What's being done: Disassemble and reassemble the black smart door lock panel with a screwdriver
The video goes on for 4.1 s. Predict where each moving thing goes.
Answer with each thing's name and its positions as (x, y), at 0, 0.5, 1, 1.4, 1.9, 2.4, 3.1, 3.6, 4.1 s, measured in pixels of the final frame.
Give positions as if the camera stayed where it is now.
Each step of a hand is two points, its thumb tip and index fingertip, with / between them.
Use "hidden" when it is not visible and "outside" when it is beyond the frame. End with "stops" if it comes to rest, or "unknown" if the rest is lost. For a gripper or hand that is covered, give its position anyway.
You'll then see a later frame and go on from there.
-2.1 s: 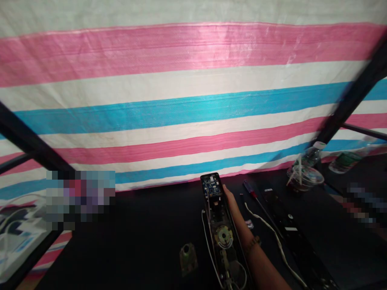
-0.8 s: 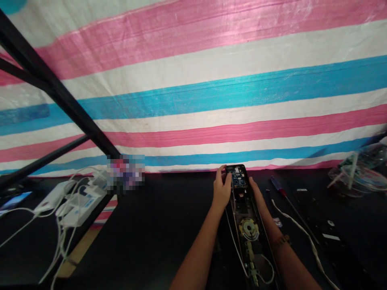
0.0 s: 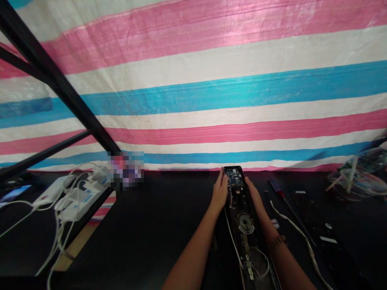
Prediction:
black smart door lock panel with exposed circuit board: (245, 223) (244, 221) (244, 221) (244, 223) (243, 220) (242, 216) (242, 217) (244, 224) (245, 227)

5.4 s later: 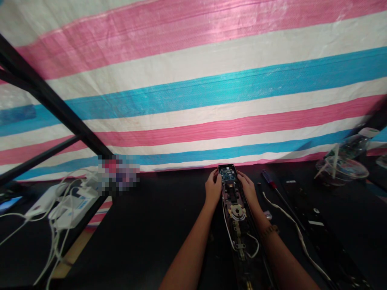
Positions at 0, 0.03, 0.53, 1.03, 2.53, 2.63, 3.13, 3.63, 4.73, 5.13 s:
black smart door lock panel with exposed circuit board: (237, 212) (237, 213) (239, 217) (241, 220) (238, 214) (239, 215) (240, 221) (237, 210) (239, 215) (240, 221)

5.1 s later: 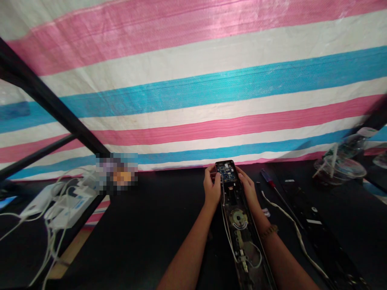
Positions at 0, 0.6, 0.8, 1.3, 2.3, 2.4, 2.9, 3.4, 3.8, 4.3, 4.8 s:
black smart door lock panel with exposed circuit board: (239, 219) (239, 221) (240, 220) (240, 221) (236, 213) (236, 211) (235, 209) (234, 208) (235, 209) (237, 214) (238, 218)
right hand: (238, 173)/(235, 168) (237, 173)/(229, 177) (237, 173)/(229, 178) (238, 172)/(230, 179) (236, 173)/(234, 169) (236, 174)/(233, 169) (234, 176)/(231, 172) (233, 176)/(231, 173) (234, 176)/(231, 172) (236, 174)/(232, 169) (237, 174)/(232, 168)

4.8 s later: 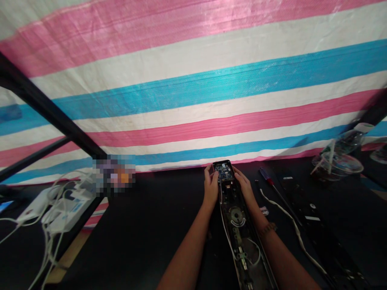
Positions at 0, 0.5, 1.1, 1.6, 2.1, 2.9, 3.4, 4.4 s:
right hand: (235, 173)/(231, 167) (237, 172)/(230, 170) (237, 172)/(231, 178) (237, 172)/(231, 178) (235, 171)/(230, 177) (234, 171)/(229, 177) (234, 172)/(230, 169) (234, 172)/(230, 171)

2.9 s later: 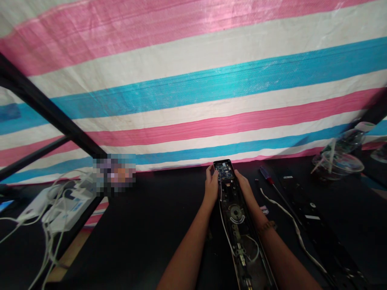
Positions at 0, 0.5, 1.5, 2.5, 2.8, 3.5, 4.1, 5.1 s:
right hand: (234, 170)/(229, 177) (234, 171)/(230, 169) stops

